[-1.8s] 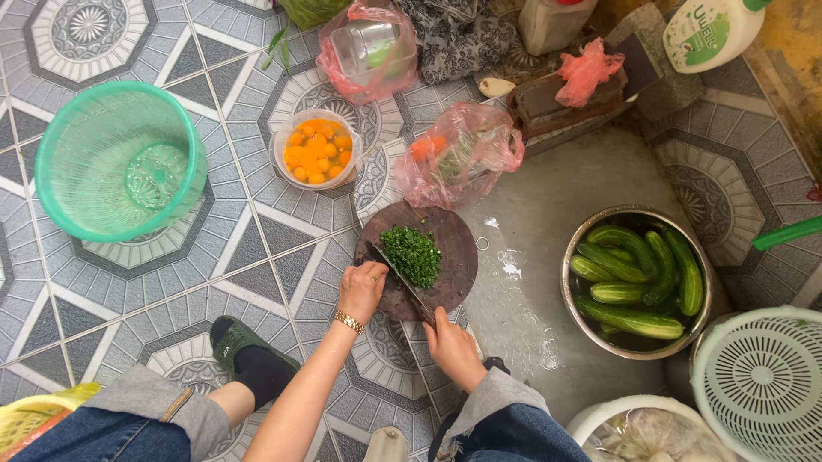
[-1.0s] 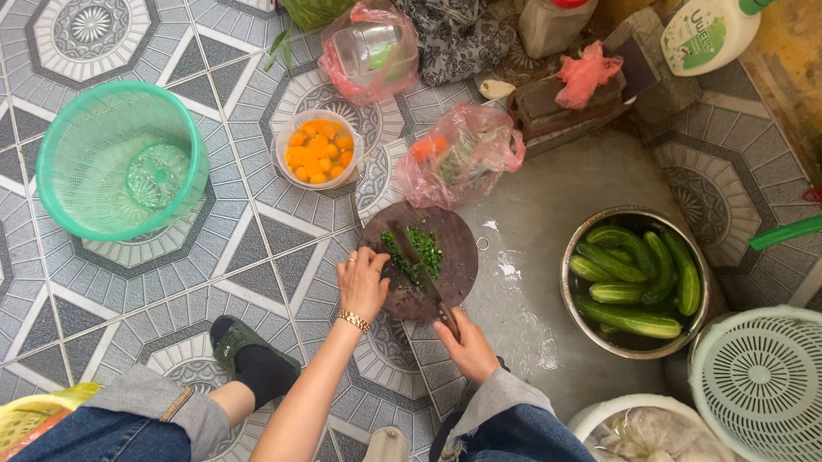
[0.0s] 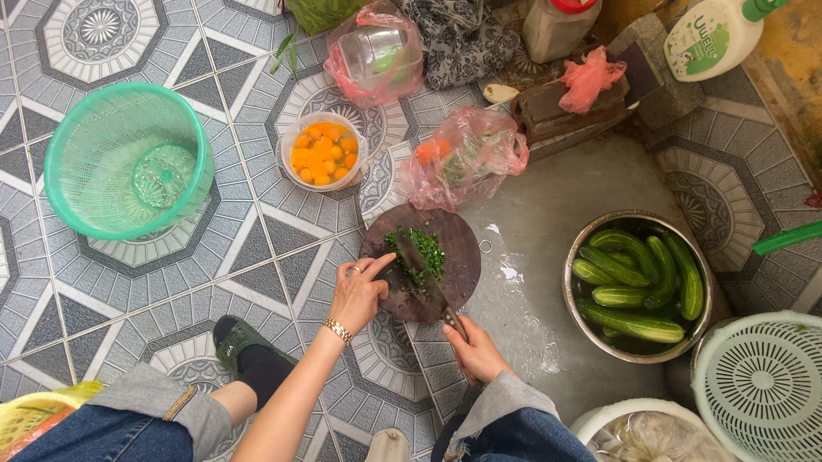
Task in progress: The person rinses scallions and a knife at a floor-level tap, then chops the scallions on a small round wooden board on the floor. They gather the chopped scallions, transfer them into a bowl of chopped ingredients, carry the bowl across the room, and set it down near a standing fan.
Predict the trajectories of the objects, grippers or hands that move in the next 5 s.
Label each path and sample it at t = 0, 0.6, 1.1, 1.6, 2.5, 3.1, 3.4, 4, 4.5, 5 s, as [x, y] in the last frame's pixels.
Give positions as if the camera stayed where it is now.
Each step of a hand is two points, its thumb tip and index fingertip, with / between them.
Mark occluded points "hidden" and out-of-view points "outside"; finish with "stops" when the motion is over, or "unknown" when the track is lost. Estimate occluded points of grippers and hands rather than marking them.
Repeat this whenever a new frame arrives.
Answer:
kitchen knife with wooden handle: [430, 282] [428, 284] [428, 293] [446, 312] [437, 284] [464, 291] [466, 278] [456, 274] [443, 269] [539, 277]
left hand: [374, 298]/[378, 302] [374, 285]/[383, 267] [437, 322]/[446, 293] [415, 280]/[417, 254] [445, 310]/[449, 280] [393, 271]/[394, 250] [384, 255]/[386, 246] [416, 277]/[413, 247] [405, 290]/[398, 264] [389, 275]/[384, 264]
right hand: [445, 328]/[447, 333] [444, 329]/[450, 334] [446, 320]/[442, 340] [468, 338]/[466, 357] [470, 327]/[478, 316] [499, 339]/[508, 324] [495, 326]/[507, 314] [474, 322]/[484, 304] [470, 318]/[479, 302] [527, 318]/[545, 309]

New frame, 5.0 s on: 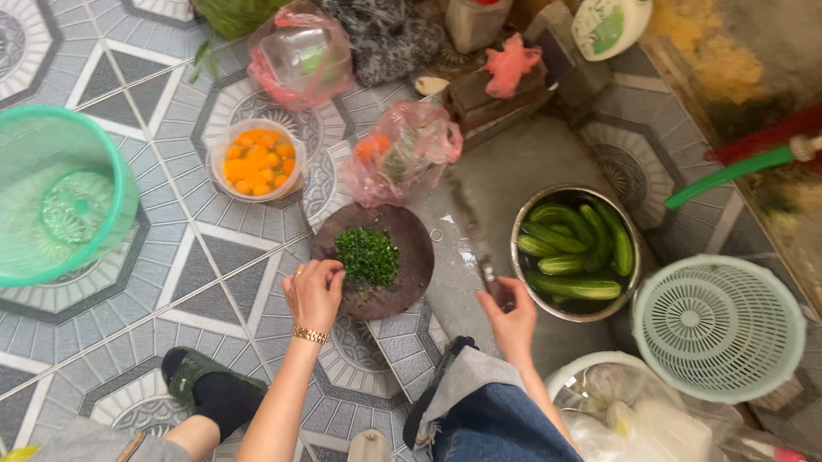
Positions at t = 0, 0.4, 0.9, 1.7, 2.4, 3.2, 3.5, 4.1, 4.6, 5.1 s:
kitchen knife with wooden handle: [480, 250] [563, 240] [542, 247] stops
pile of chopped scallions: [366, 255] [366, 255] [366, 255] [366, 255] [366, 255] [366, 255] [366, 255] [372, 254] [371, 246] [287, 250]
clear plastic bowl of egg yolks: [258, 160] [258, 160] [258, 160] [261, 189] [276, 250] stops
left hand: [344, 275]/[337, 265] [338, 284]/[336, 265] [286, 234]/[282, 224] [271, 222]/[268, 227] [304, 282]/[306, 283] [341, 291]/[321, 272] [363, 300]/[331, 227] [374, 285]/[370, 230] [385, 278]/[376, 235] [308, 278]/[292, 228]
right hand: [481, 295]/[496, 284] [548, 270]/[565, 270] [510, 268]/[514, 262] [424, 276]/[424, 267] [413, 268]/[410, 261] [442, 229]/[438, 219] [403, 295]/[409, 239] [381, 281]/[373, 231] [380, 273]/[377, 238] [302, 265]/[276, 224]

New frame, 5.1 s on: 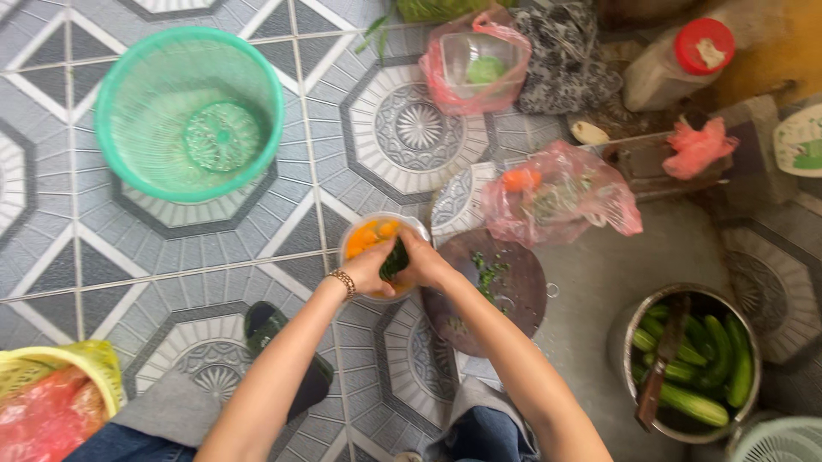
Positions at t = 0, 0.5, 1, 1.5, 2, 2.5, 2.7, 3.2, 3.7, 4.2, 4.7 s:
left hand: [394, 287]/[394, 233] [382, 258]/[384, 241] [354, 240]/[370, 239] [366, 257]/[361, 235] [431, 332]/[420, 303] [440, 327]/[431, 280] [438, 282]/[431, 260] [423, 307]/[425, 291] [370, 294]/[368, 282] [353, 263]/[353, 252] [417, 285]/[417, 254]
right hand: [396, 275]/[387, 228] [395, 254]/[383, 237] [394, 253]/[386, 242] [389, 263]/[380, 248] [491, 262]/[489, 250] [456, 319]/[454, 300] [485, 317]/[490, 298] [437, 329]/[474, 281] [398, 262]/[405, 234] [388, 224]/[384, 220] [435, 231]/[406, 219]

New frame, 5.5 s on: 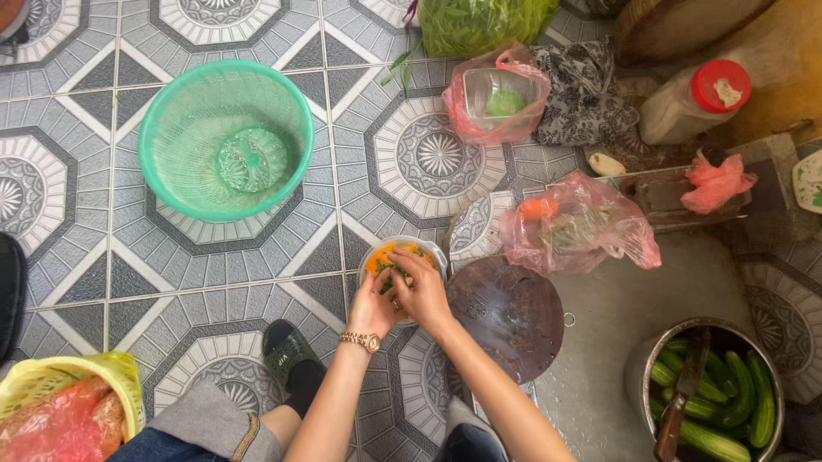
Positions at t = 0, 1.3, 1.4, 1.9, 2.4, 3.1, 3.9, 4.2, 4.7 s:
left hand: [368, 270]/[395, 267] [521, 373]/[537, 344] [510, 360]/[527, 335] [407, 291]/[407, 286] [444, 321]/[443, 317] [447, 319]/[452, 313] [383, 272]/[386, 258] [386, 276]/[387, 259] [531, 340]/[540, 339]
right hand: [397, 278]/[393, 260] [549, 359]/[548, 353] [549, 370]/[547, 364] [527, 365]/[525, 359] [483, 323]/[483, 318] [481, 355]/[483, 350] [431, 295]/[429, 289] [522, 318]/[522, 313] [646, 404]/[634, 391]

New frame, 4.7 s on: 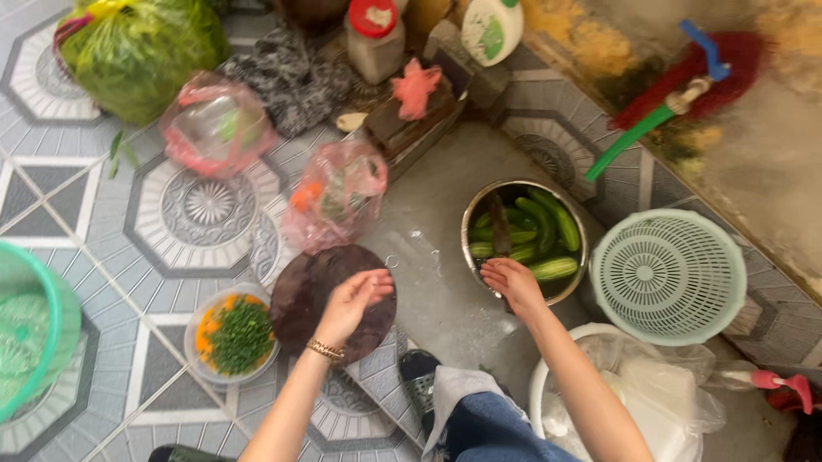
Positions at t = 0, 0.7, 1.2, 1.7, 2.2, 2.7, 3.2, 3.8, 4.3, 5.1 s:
round dark wooden cutting board: [333, 304] [333, 304] [333, 304] [333, 304] [353, 306] [390, 278] [412, 261] [408, 261] [400, 271] [383, 272]
left hand: [373, 279]/[385, 273] [404, 253]/[420, 250] [416, 264]/[411, 254] [433, 291]/[433, 276] [397, 326]/[415, 326] [405, 321]/[392, 323] [405, 306]/[396, 301] [399, 301]/[388, 304] [385, 307]/[374, 306] [374, 305]/[352, 291]
right hand: [496, 261]/[486, 257] [475, 229]/[463, 226] [483, 236]/[481, 233] [412, 268]/[407, 266] [400, 299]/[405, 291] [430, 316]/[429, 323] [492, 225]/[473, 224] [483, 232]/[478, 229] [434, 277]/[432, 268] [425, 288]/[415, 266]

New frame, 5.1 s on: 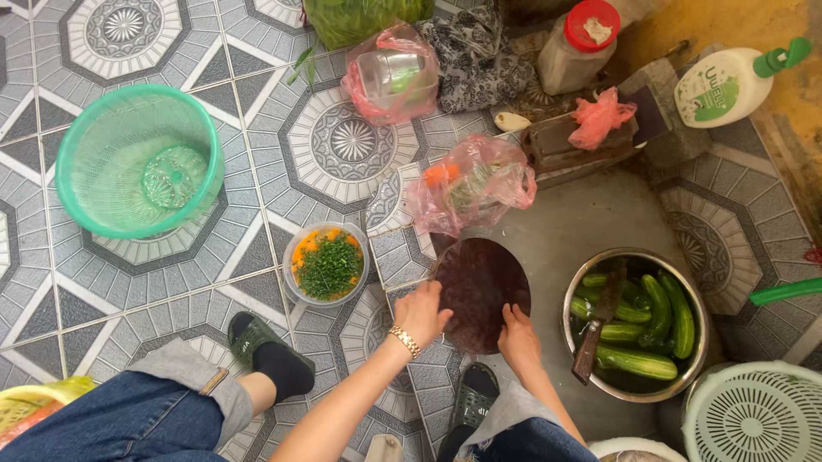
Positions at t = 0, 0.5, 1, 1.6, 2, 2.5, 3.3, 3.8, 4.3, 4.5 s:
bright green plastic colander basket: [140, 162] [140, 162] [140, 162] [140, 162] [140, 162] [140, 162] [75, 156] outside outside outside
left hand: [450, 314]/[436, 290] [482, 326]/[483, 310] [525, 298]/[548, 258] [479, 306]/[487, 280] [318, 256]/[321, 225] [151, 225]/[141, 204] [150, 215]/[164, 217] outside outside outside
right hand: [503, 322]/[503, 296] [530, 316]/[533, 293] [565, 297]/[570, 263] [521, 272]/[524, 253] [388, 238]/[386, 237] [334, 242]/[332, 247] [321, 255]/[319, 266] [213, 210]/[225, 224] [238, 187]/[240, 199] [283, 213]/[285, 221]

